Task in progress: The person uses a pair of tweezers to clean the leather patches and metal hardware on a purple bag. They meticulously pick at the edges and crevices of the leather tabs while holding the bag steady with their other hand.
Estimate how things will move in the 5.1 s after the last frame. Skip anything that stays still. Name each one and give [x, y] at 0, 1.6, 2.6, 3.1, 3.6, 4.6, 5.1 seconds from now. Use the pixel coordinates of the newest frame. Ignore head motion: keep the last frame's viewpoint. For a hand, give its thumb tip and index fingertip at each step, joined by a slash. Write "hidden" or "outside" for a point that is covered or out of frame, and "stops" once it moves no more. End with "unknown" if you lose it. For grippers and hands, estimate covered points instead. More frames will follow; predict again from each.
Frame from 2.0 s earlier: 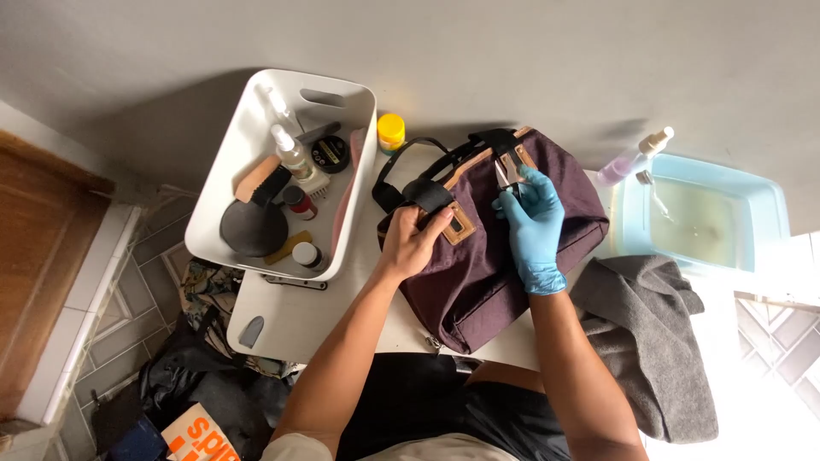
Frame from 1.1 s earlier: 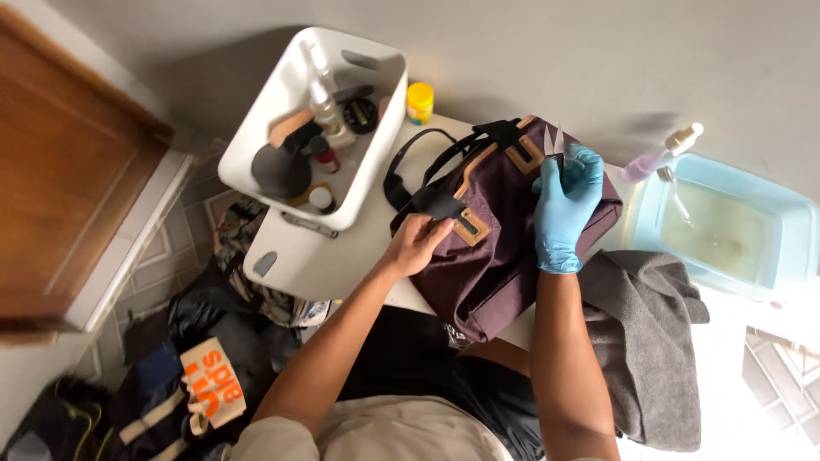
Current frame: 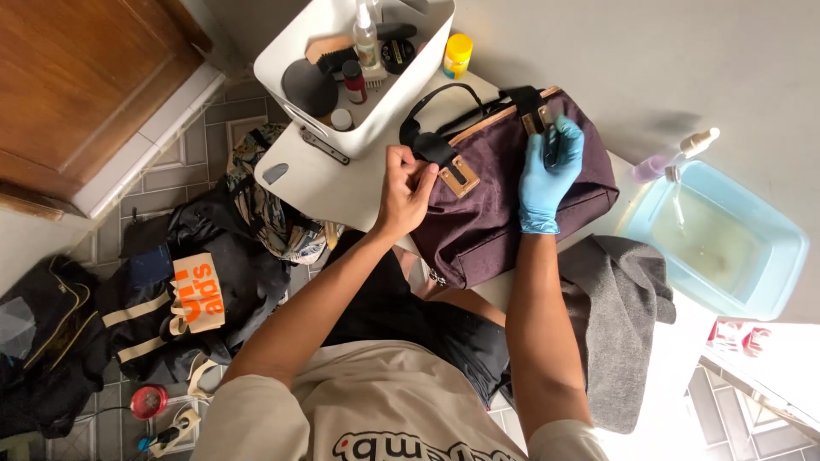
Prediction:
purple bag with black straps and leather patches: [505, 190] [515, 173] [494, 121] [469, 59] [469, 59] [512, 145] [517, 134]
black tweezer-style snips with metal tips: [550, 138] [554, 153] hidden hidden [558, 178] [547, 169] [554, 170]
left hand: [431, 166]/[416, 164] [466, 137]/[450, 132] unknown
right hand: [535, 131]/[556, 121] [529, 143]/[533, 143] [531, 165]/[531, 163] [519, 165]/[519, 165] [537, 179]/[538, 177] [522, 166]/[527, 162] [529, 169]/[531, 163]

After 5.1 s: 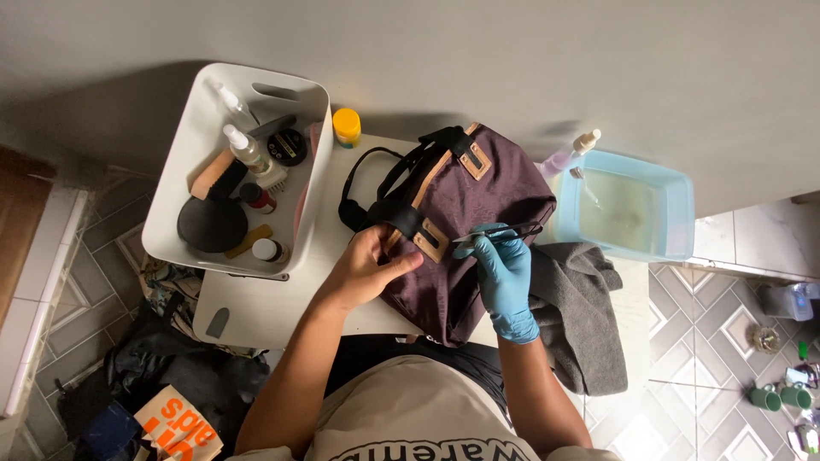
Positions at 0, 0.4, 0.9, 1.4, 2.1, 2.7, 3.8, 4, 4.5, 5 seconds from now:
purple bag with black straps and leather patches: [459, 228] [464, 235] [445, 249] [447, 248] [446, 250] stops
black tweezer-style snips with metal tips: [497, 232] [497, 250] [509, 268] [515, 259] [512, 256] [507, 253] stops
left hand: [422, 259]/[408, 256] [425, 267]/[401, 287] [428, 284]/[404, 321] [437, 276]/[409, 318] [436, 278]/[408, 321] [437, 277]/[409, 320] [437, 277]/[408, 317] [435, 274]/[407, 316] stops
right hand: [476, 239]/[474, 230] [466, 258]/[466, 249] [470, 276]/[476, 265] [479, 272]/[483, 263] [475, 272]/[476, 266] [474, 265]/[472, 268] stops

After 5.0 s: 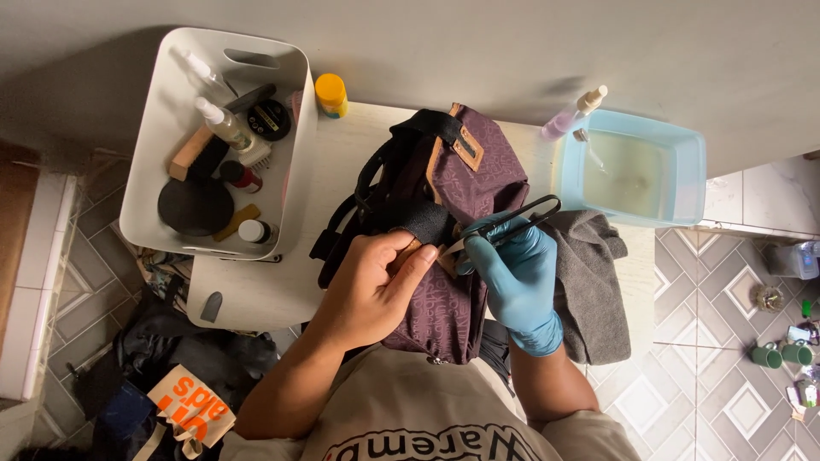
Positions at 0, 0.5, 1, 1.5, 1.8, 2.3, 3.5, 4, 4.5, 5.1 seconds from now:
black tweezer-style snips with metal tips: [502, 227] [499, 228] [500, 228] [502, 234] [499, 233] [497, 233] [534, 275] [505, 286] [499, 286] [495, 288]
left hand: [428, 248]/[403, 291] [427, 249]/[404, 293] [425, 251]/[400, 293] [424, 249]/[397, 291] [423, 250]/[397, 292] [423, 251]/[396, 293] [411, 257]/[393, 298] [416, 265]/[410, 302] [418, 275]/[429, 273] [418, 270]/[424, 250]
right hand: [466, 240]/[468, 239] [466, 239]/[468, 238] [463, 239]/[466, 241] [465, 241]/[467, 239] [461, 240]/[464, 243] [460, 239]/[462, 244] [486, 269]/[497, 262] [455, 278]/[475, 273] [450, 278]/[466, 268] [447, 275]/[461, 270]

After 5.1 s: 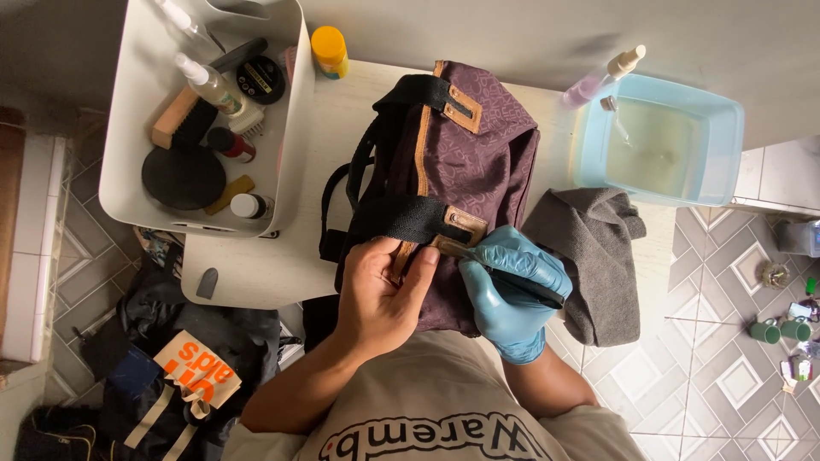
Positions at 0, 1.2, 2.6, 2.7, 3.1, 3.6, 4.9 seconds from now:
purple bag with black straps and leather patches: [445, 202] [440, 200] [428, 196] stops
black tweezer-style snips with metal tips: [510, 278] [502, 269] [496, 258] [496, 259] [493, 259] [490, 259] [553, 254]
left hand: [424, 253]/[432, 231] [420, 244]/[424, 227] [412, 238]/[423, 226] [412, 237]/[422, 225] [413, 239]/[424, 247] [407, 236]/[409, 266] [405, 239]/[403, 266]
right hand: [457, 262]/[473, 256] [454, 253]/[465, 248] [450, 243]/[463, 236] [451, 243]/[464, 238] [449, 246]/[462, 241] [442, 245]/[456, 239] [580, 244]/[570, 221]

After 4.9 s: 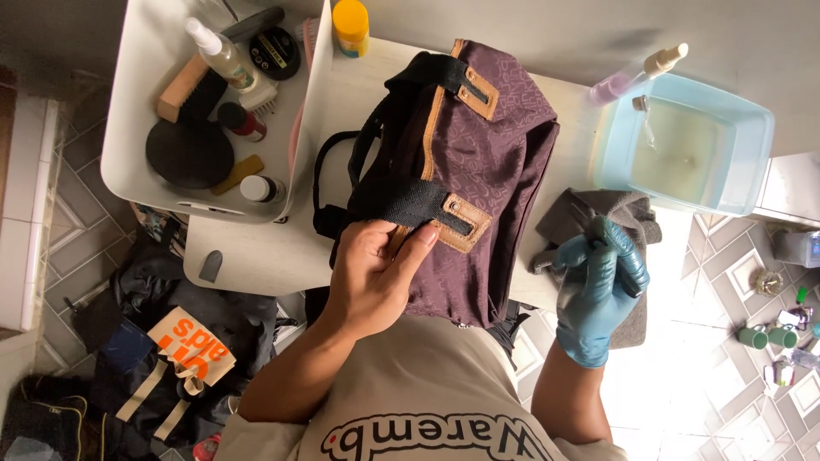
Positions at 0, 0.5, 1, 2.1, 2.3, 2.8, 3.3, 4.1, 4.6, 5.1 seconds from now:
black tweezer-style snips with metal tips: [577, 256] [575, 249] [533, 282] [507, 283] [507, 284] [512, 286] [505, 282] [499, 279] [497, 279] [495, 284]
left hand: [429, 234]/[424, 262] [434, 239]/[430, 270] [444, 258]/[448, 248] [443, 264]/[446, 250] [442, 265]/[445, 249] [441, 258]/[446, 241] [439, 258]/[446, 240] [436, 257]/[445, 248] [432, 259]/[442, 241] [442, 258]/[455, 243]
right hand: [606, 248]/[596, 223] [560, 255]/[587, 220] [488, 287]/[513, 247] [477, 272]/[482, 255] [477, 272]/[481, 255] [481, 274]/[490, 256] [479, 268]/[482, 253] [463, 271]/[476, 250] stops

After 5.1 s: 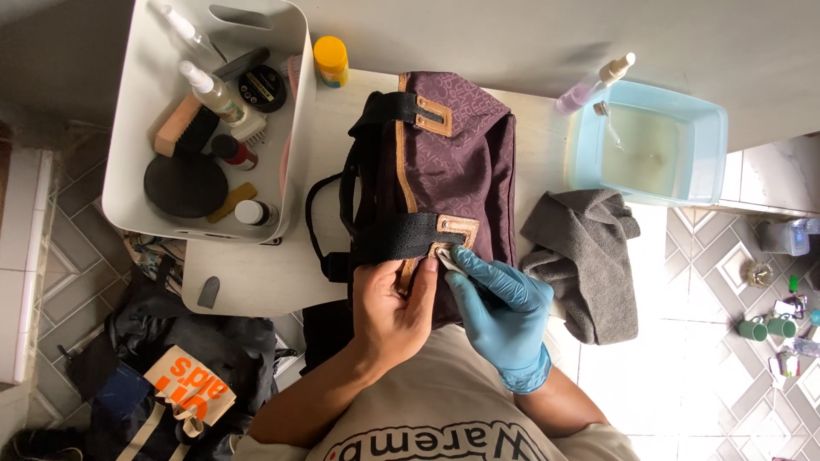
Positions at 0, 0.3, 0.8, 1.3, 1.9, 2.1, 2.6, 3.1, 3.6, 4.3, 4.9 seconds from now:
purple bag with black straps and leather patches: [436, 199] [432, 200] [433, 209] [436, 211] [435, 208] [435, 207] [435, 213] stops
black tweezer-style snips with metal tips: [478, 283] [477, 276] [477, 259] [481, 260] [481, 260] [481, 260] [481, 263] [478, 269] [474, 274] [505, 256] [518, 255]
left hand: [428, 264]/[438, 249] [426, 265]/[433, 265] [415, 264]/[405, 299] [409, 264]/[407, 275] [410, 262]/[410, 270] [412, 263]/[409, 272] [410, 266]/[409, 278] [411, 262]/[413, 255] [418, 264]/[410, 263] [424, 255]/[394, 280] [401, 237]/[388, 282]
right hand: [450, 274]/[456, 256] [449, 268]/[449, 250] [456, 257]/[448, 250] [457, 259]/[450, 252] [457, 255]/[451, 256] [459, 257]/[452, 257] [456, 264]/[448, 258] [454, 269]/[444, 260] [448, 272]/[441, 261] [468, 255]/[479, 236] [488, 258]/[502, 229]

